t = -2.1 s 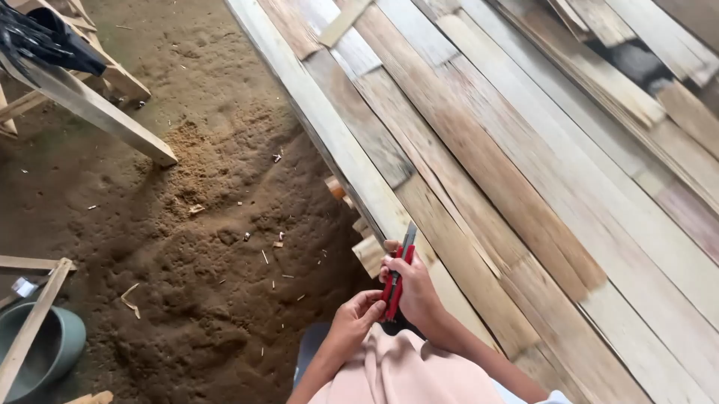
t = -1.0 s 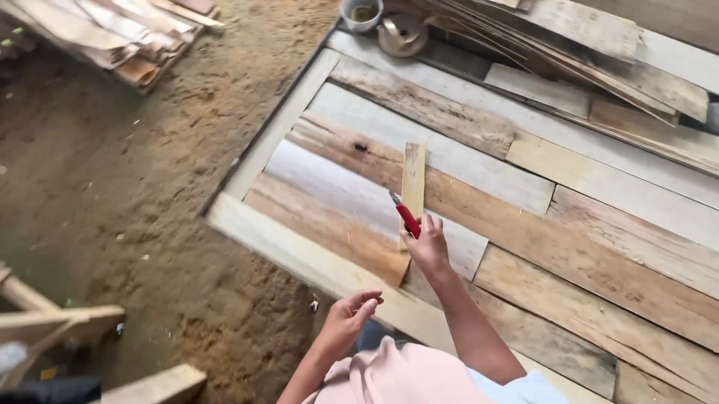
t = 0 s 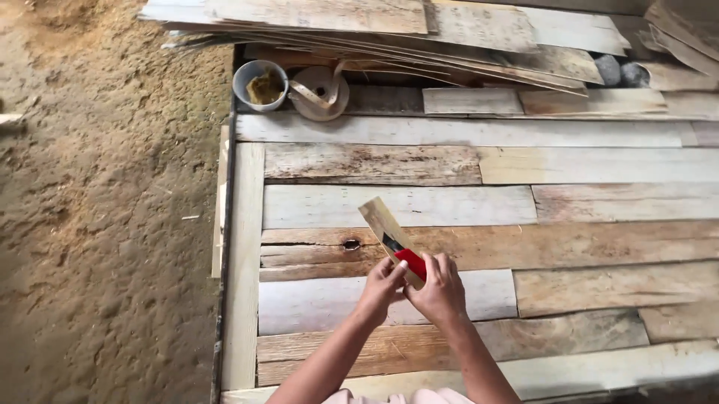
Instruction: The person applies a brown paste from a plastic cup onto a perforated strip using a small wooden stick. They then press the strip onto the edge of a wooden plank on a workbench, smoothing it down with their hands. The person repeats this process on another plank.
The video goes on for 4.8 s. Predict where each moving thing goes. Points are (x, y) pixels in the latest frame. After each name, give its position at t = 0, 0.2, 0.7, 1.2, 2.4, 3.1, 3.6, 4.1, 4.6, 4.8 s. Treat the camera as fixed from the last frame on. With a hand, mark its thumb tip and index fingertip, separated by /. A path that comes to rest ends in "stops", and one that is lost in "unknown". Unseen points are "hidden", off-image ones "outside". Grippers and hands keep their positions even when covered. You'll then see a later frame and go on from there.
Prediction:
red utility knife: (408, 258) (379, 246) (320, 271) (246, 287) (342, 104) (378, 84) (373, 88) stops
short flat wooden slat: (391, 239) (361, 231) (309, 272) (223, 273) (348, 84) (379, 83) (369, 79) stops
clear plastic cup with brown contents: (261, 85) (261, 85) (261, 85) (261, 85) (261, 85) (261, 85) (261, 85) (256, 100) (245, 107) (246, 113)
roll of brown perforated tape: (319, 93) (319, 93) (319, 93) (319, 93) (319, 93) (319, 93) (319, 93) (313, 92) (302, 71) (286, 54)
left hand: (409, 260)/(410, 255) (381, 251)/(383, 244) (324, 267)/(326, 266) (221, 274)/(230, 255) (297, 100)/(309, 94) (331, 108)/(340, 97) (282, 89)/(282, 69) (233, 76)/(238, 69) (221, 79)/(230, 77) (222, 85)/(233, 82)
right hand: (413, 285)/(423, 254) (388, 276)/(396, 237) (328, 284)/(331, 251) (250, 310)/(275, 281) (327, 104)/(336, 105) (365, 76)/(392, 100) (329, 90)/(335, 82) (291, 111)/(306, 87) (282, 77)/(306, 75) (270, 62)/(287, 60)

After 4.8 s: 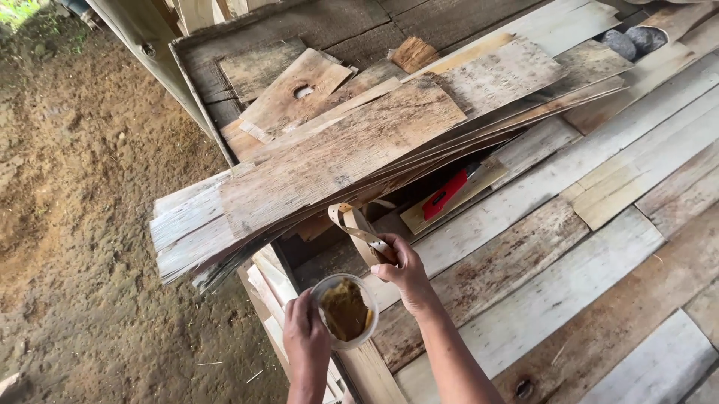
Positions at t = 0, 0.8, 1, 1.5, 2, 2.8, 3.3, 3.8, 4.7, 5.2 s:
clear plastic cup with brown contents: (343, 311) outside outside outside outside (601, 342) (615, 356) stops
roll of brown perforated tape: (366, 236) outside outside outside outside outside outside outside outside outside
left hand: (312, 306)/(315, 290) outside outside outside outside outside outside outside outside outside
right hand: (374, 268)/(373, 243) outside outside outside outside (635, 360)/(623, 342) outside outside outside outside

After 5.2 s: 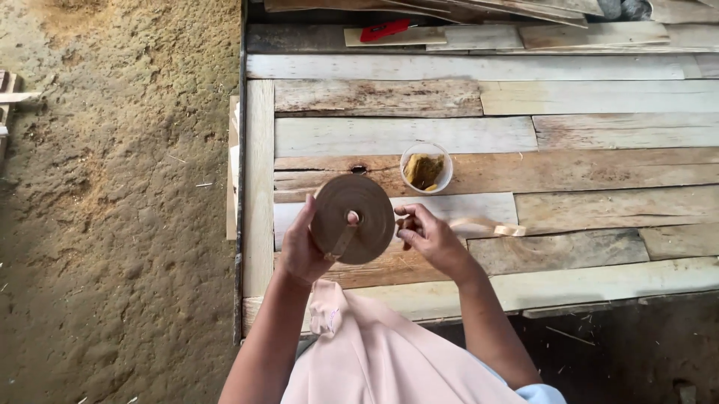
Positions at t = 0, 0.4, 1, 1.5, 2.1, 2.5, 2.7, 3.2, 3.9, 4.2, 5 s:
clear plastic cup with brown contents: (426, 168) (426, 168) (426, 168) (426, 168) (426, 168) (426, 168) (426, 168) (426, 168) (426, 168) (426, 168) (456, 157)
roll of brown perforated tape: (353, 219) (300, 190) (313, 194) (329, 197) (319, 191) (314, 193) (313, 188) (318, 183) (327, 178) (344, 177) (417, 160)
long loose perforated tape strip: (477, 227) (465, 226) (475, 231) (500, 228) (488, 239) (463, 231) (485, 238) (480, 212) (485, 207) (488, 204) (467, 196)
left hand: (305, 191)/(346, 194) (240, 195)/(277, 177) (250, 202)/(288, 176) (272, 196)/(314, 177) (264, 199)/(306, 179) (257, 198)/(297, 175) (256, 192)/(298, 171) (265, 188)/(306, 166) (271, 176)/(309, 157) (295, 156)/(334, 154) (437, 199)/(444, 167)
right hand: (401, 232)/(396, 211) (481, 242)/(479, 228) (424, 243)/(423, 245) (371, 207)/(372, 199) (391, 231)/(390, 192) (478, 238)/(476, 228) (439, 213)/(438, 190) (469, 220)/(458, 199) (355, 239)/(357, 234) (376, 233)/(382, 238) (481, 165)/(494, 167)

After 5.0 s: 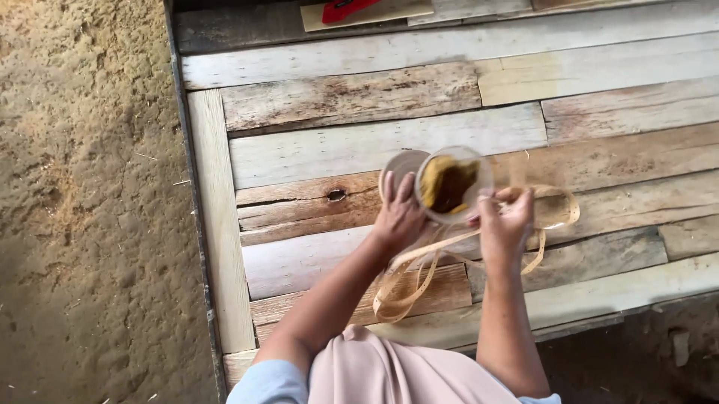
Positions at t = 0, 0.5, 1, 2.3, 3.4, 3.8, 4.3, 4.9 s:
clear plastic cup with brown contents: (453, 185) (351, 219) (349, 224) stops
roll of brown perforated tape: (407, 177) (419, 188) stops
long loose perforated tape strip: (466, 238) (447, 252) (433, 273) (407, 299) (352, 247) (326, 233) (320, 184) (306, 153)
left hand: (432, 225)/(439, 190) (370, 281)/(391, 275) (352, 280)/(356, 283) (236, 323)/(256, 314) (256, 169)/(264, 173) (210, 128)/(192, 86) (207, 118)/(184, 72) (196, 112)/(204, 78)
right hand: (482, 199)/(498, 203) (384, 223)/(397, 216) (405, 202)/(401, 199) (326, 249)/(326, 234) (237, 184)/(235, 189) (227, 101)/(230, 109) (215, 87)/(218, 98) (204, 94)/(202, 103)

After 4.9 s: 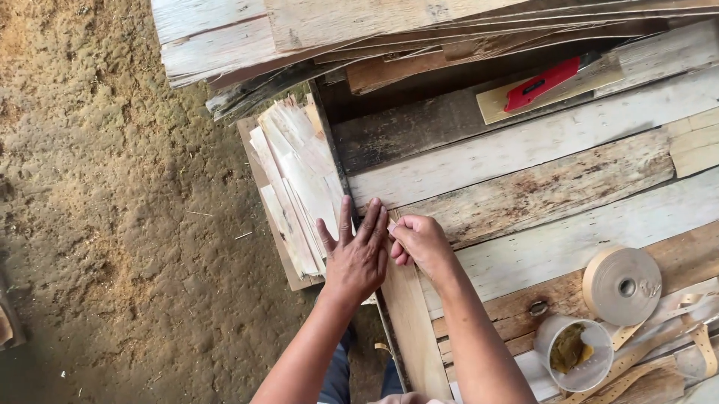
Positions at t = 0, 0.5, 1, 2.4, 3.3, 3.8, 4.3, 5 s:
long loose perforated tape strip: (640, 359) (640, 347) (644, 340) (641, 335) (633, 318) (602, 306) (606, 304) (624, 303)
left hand: (380, 249)/(386, 209) (384, 253)/(387, 215) (387, 259)/(396, 224) (372, 261)/(379, 235) (371, 248)/(373, 246) (365, 246)/(361, 245) (374, 308)/(386, 273) (372, 308)/(388, 275)
right hand: (392, 231)/(391, 241) (394, 229)/(394, 241) (421, 214)/(410, 211) (384, 205)/(391, 200) (362, 157)/(356, 127) (349, 165)/(358, 134) (360, 161)/(363, 135) (357, 149)/(369, 117)

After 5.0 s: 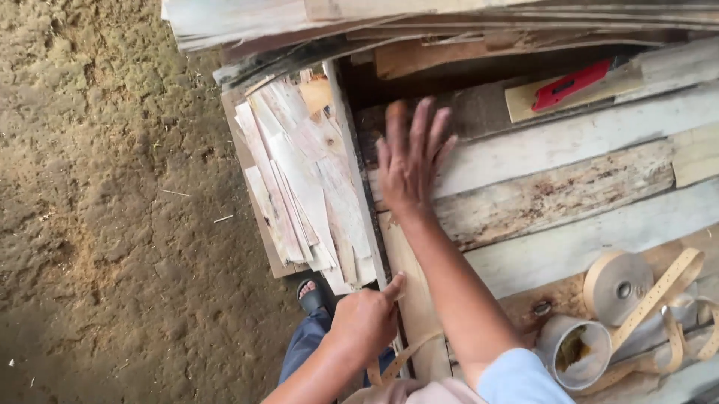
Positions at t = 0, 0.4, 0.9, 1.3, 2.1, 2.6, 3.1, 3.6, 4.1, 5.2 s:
long loose perforated tape strip: (652, 314) outside outside (707, 380) outside outside outside outside outside outside
left hand: (386, 308)/(402, 274) (398, 336)/(394, 278) outside/(505, 361) (559, 390)/(554, 399) outside outside outside outside outside outside
right hand: (379, 139)/(400, 106) (440, 252)/(418, 254) outside (660, 368)/(689, 359) (548, 380)/(544, 337) outside outside outside outside outside

